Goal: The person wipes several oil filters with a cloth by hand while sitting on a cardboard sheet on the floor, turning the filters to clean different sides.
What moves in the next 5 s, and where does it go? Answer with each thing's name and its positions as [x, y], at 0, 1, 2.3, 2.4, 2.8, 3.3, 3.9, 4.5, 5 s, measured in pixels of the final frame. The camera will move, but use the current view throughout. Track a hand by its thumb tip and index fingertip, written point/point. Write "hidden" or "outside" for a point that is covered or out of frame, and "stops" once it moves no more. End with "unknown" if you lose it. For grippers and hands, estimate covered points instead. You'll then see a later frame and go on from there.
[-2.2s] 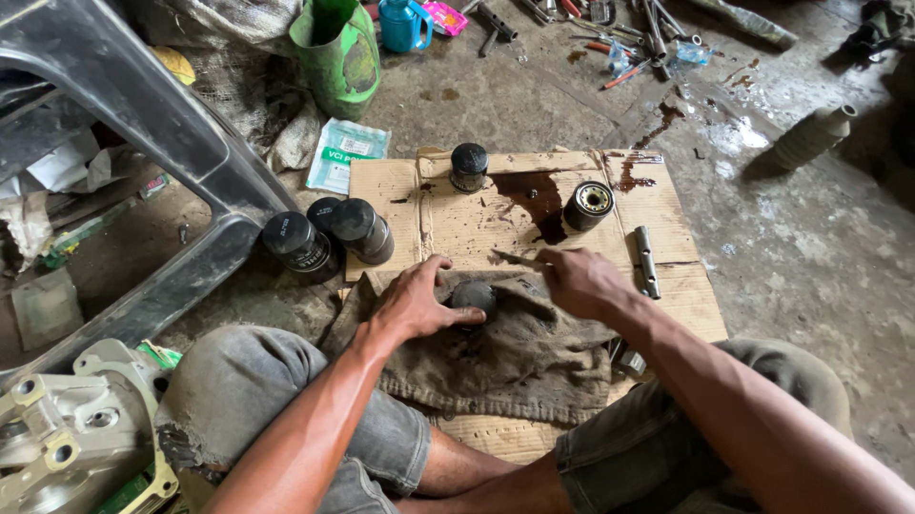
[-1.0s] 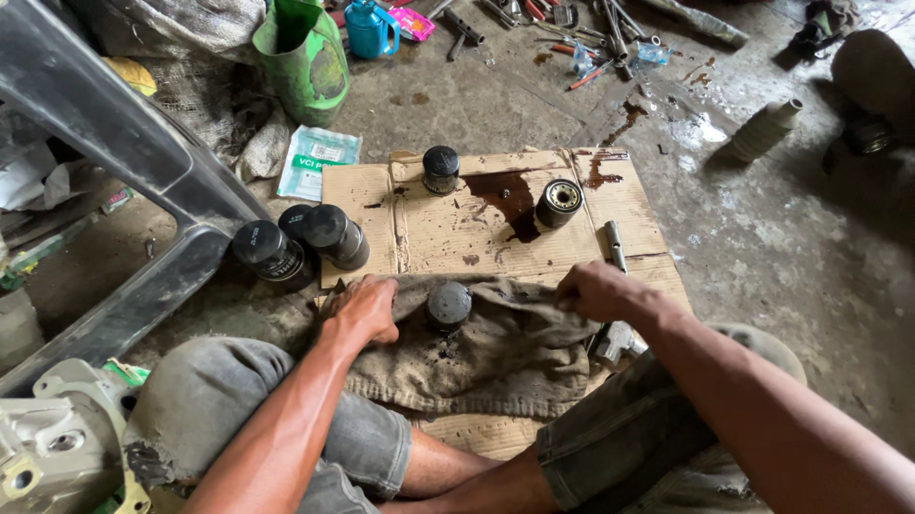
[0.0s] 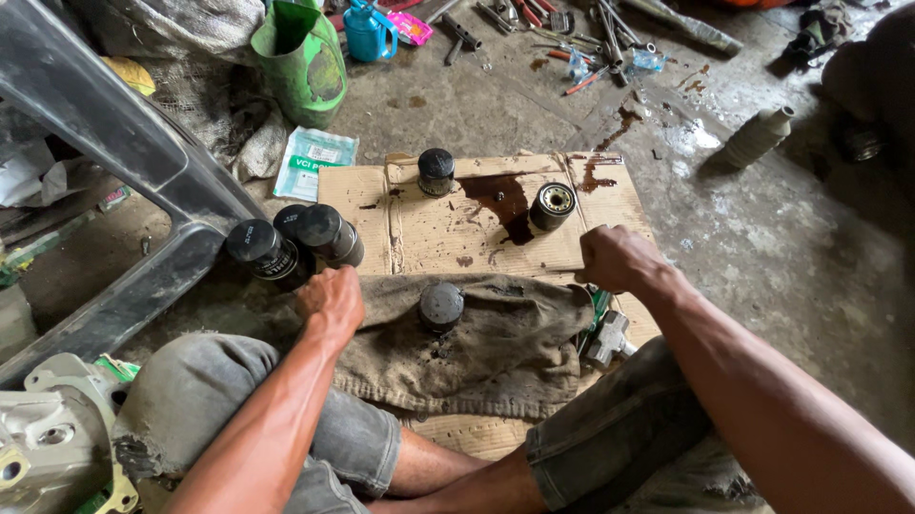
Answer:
dirty brown cloth: [465, 354] [460, 354] [461, 354] [458, 354] [433, 330] [433, 336] [434, 334] [433, 335] [443, 328]
dark grey oil filter: [440, 307] [440, 307] [440, 307] [440, 307] [440, 307] [436, 285] hidden hidden hidden
green-handled knife: [593, 268] [562, 306] [575, 270] [569, 273] [585, 281] stops
left hand: [339, 288]/[344, 301] [361, 304]/[358, 303] [355, 292]/[351, 271] [364, 286]/[362, 268] [358, 251]/[365, 244] [407, 284]/[404, 252] [427, 289]/[421, 260] [412, 288]/[409, 251] [429, 278]/[418, 246]
right hand: [578, 275]/[598, 273] [566, 318]/[552, 312] [580, 301]/[585, 303] [567, 289]/[576, 297] [558, 207]/[560, 202] [472, 283]/[472, 253] [444, 255]/[451, 253] [437, 272]/[452, 254] [453, 237]/[455, 245]

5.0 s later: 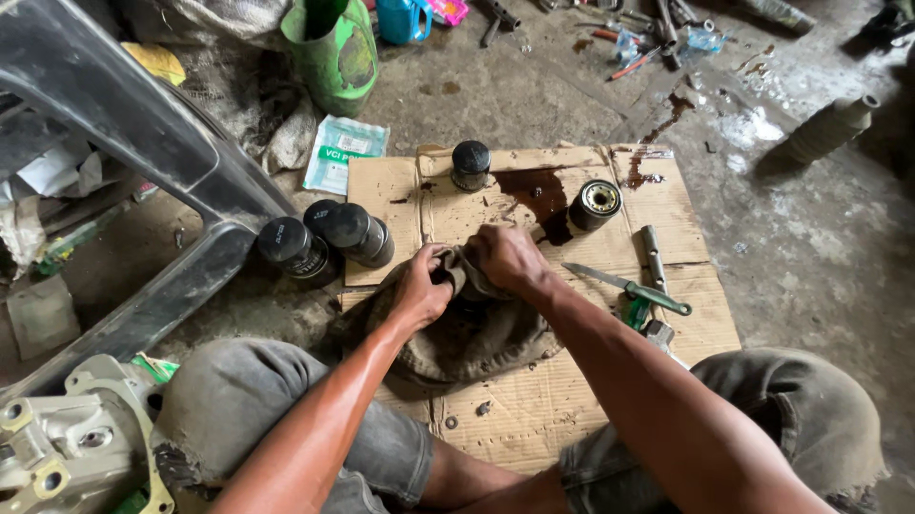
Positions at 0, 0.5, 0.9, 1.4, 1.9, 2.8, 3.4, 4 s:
dark grey oil filter: hidden [462, 289] [459, 290] [456, 292] [452, 295] [459, 302] [484, 273] [470, 273]
left hand: [455, 279]/[444, 246] [445, 278]/[422, 249] [427, 274]/[438, 263] [437, 262]/[421, 252] [412, 272]/[395, 264] [440, 265]/[437, 277] [426, 248]/[433, 249] [441, 257]/[459, 269]
right hand: [482, 238]/[483, 246] [513, 228]/[498, 232] [443, 297]/[449, 268] [451, 243]/[473, 256] [480, 243]/[472, 240] [460, 278]/[462, 256] [499, 241]/[486, 236] [495, 240]/[484, 238]

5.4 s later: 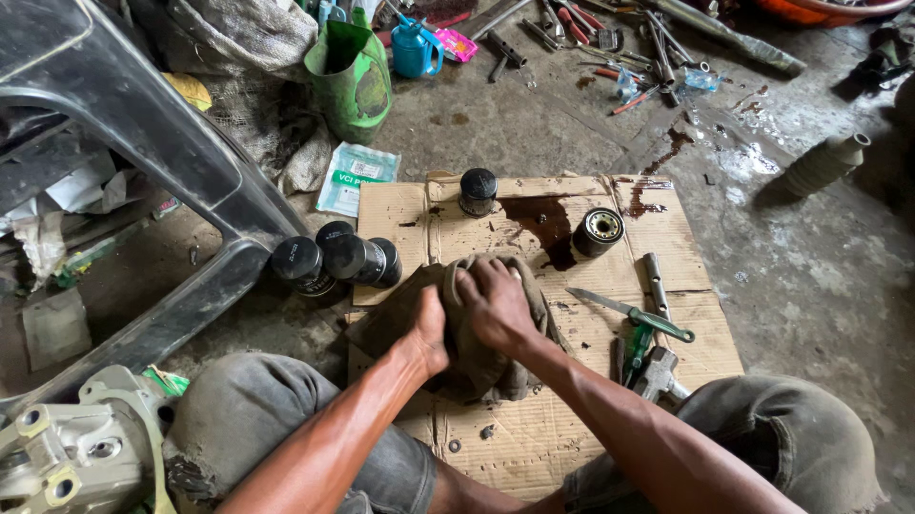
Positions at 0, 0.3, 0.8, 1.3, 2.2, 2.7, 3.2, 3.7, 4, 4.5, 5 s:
dirty brown cloth: [479, 354] [482, 343] [510, 337] [483, 358] [482, 335] [479, 335] [489, 352] [498, 332] [491, 330] [482, 347] [494, 339]
dark grey oil filter: hidden hidden [460, 300] [468, 316] hidden hidden [502, 304] [450, 285] [445, 288] [458, 293] [441, 283]
left hand: [445, 277]/[484, 289] [461, 277]/[496, 294] [428, 267]/[459, 274] [442, 272]/[482, 287] [434, 250]/[470, 281] [455, 261]/[480, 287] [475, 288]/[488, 298] [417, 261]/[437, 265] [417, 260]/[438, 266] [435, 259]/[448, 277] [406, 258]/[413, 260]
right hand: [463, 274]/[479, 253] [491, 258]/[496, 290] [523, 251]/[508, 245] [467, 281]/[463, 275] [482, 303]/[472, 248] [477, 275]/[473, 277] [526, 270]/[516, 247] [522, 247]/[506, 229] [521, 276]/[498, 223] [475, 281]/[483, 270] [508, 300]/[499, 284]

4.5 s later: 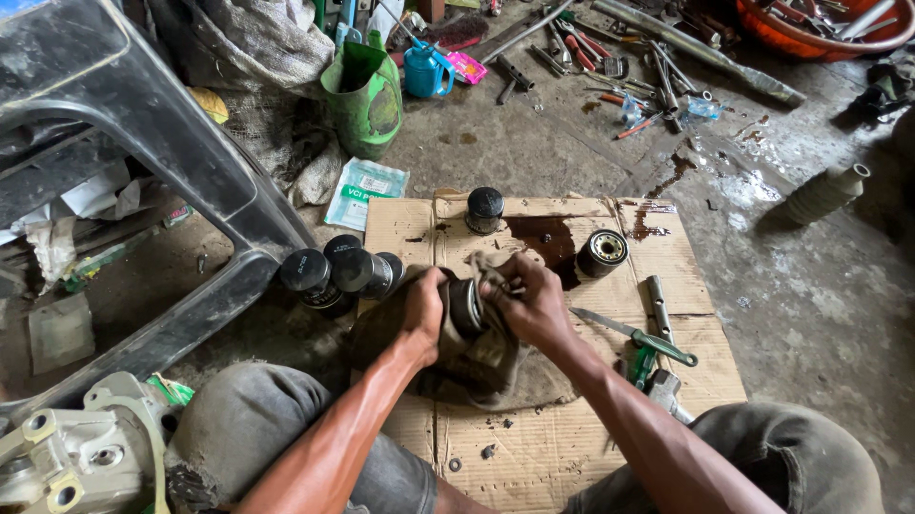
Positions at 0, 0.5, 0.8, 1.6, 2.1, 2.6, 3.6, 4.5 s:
dirty brown cloth: [486, 360] [498, 352] [493, 354] [482, 362] [498, 355] [460, 356] [495, 343] [488, 355]
dark grey oil filter: [463, 306] [446, 295] [455, 299] [453, 311] [457, 312] hidden hidden hidden
left hand: [441, 270]/[454, 289] [413, 269]/[419, 271] [427, 273]/[439, 286] [439, 281]/[447, 294] [440, 281]/[448, 293] [458, 280]/[480, 304] [491, 302]/[474, 315] [474, 307]/[472, 326]
right hand: [481, 294]/[490, 284] [513, 314]/[504, 298] [475, 307]/[481, 308] [481, 328]/[477, 309] [525, 303]/[513, 295] [461, 330]/[443, 295] [502, 276]/[484, 299] [494, 277]/[477, 286]

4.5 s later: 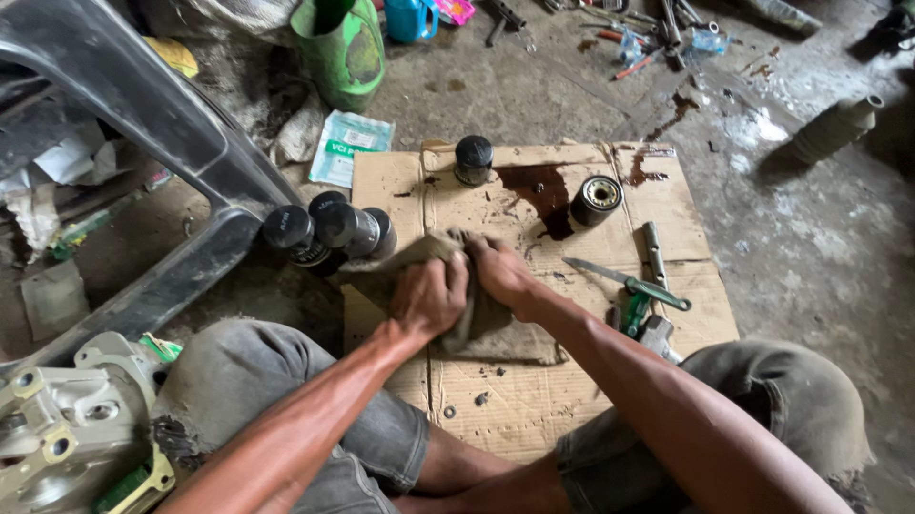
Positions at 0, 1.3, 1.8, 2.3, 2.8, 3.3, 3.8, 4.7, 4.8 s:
dirty brown cloth: [475, 307] [446, 291] [472, 289] [455, 294] [473, 272] [464, 285] [460, 258] [472, 284] [489, 283]
left hand: [458, 259]/[458, 280] [435, 232]/[457, 253] [447, 242]/[460, 266] [445, 221]/[452, 245] [456, 231]/[463, 262] [437, 228]/[446, 235] [439, 225]/[459, 228] [453, 233]/[455, 252] [465, 242]/[468, 267]
right hand: [478, 228]/[462, 239] [441, 285]/[444, 238] [481, 231]/[473, 226] [468, 243]/[470, 242] [473, 246]/[471, 235] [478, 236]/[476, 239] [468, 251]/[466, 224] [479, 230]/[479, 225] [494, 227]/[489, 215]

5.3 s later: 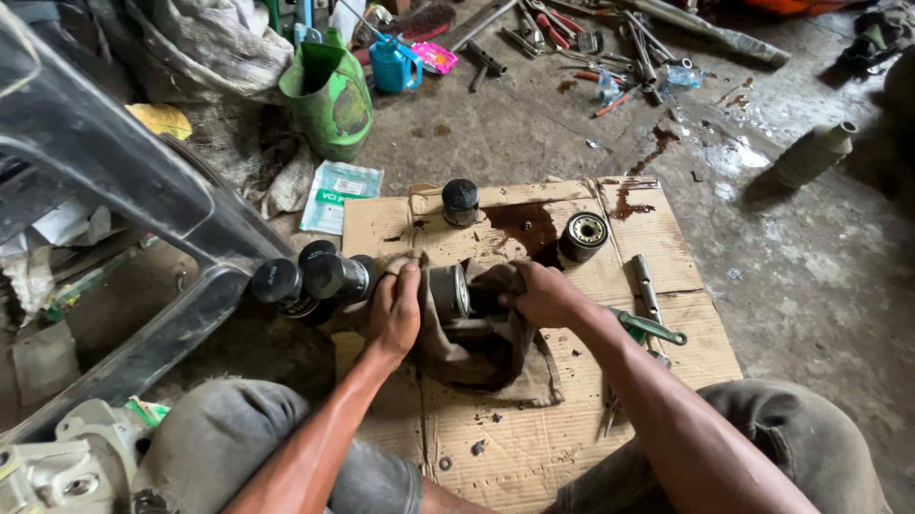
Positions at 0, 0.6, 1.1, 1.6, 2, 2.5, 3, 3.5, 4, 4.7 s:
dirty brown cloth: [475, 343] [467, 355] [443, 315] [456, 342] [472, 353] [473, 354] [453, 381] [451, 348] [445, 386] [450, 343]
dark grey oil filter: [448, 291] [462, 295] [487, 309] [469, 302] [476, 307] [467, 305] [456, 317] [479, 311] [452, 329] [475, 312]
left hand: [412, 262]/[428, 279] [419, 269]/[443, 284] [467, 295]/[470, 283] [440, 285]/[448, 304] [446, 284]/[447, 281] [438, 279]/[433, 273] [448, 294]/[471, 319] [462, 292]/[460, 297] [454, 300]/[475, 325] [444, 280]/[466, 296]
right hand: [499, 294]/[502, 270] [462, 332]/[472, 267] [483, 264]/[468, 292] [459, 286]/[464, 274] [468, 253]/[464, 254] [476, 267]/[484, 313] [445, 342]/[455, 298] [478, 267]/[456, 299] [453, 340]/[458, 300] [485, 282]/[466, 312]

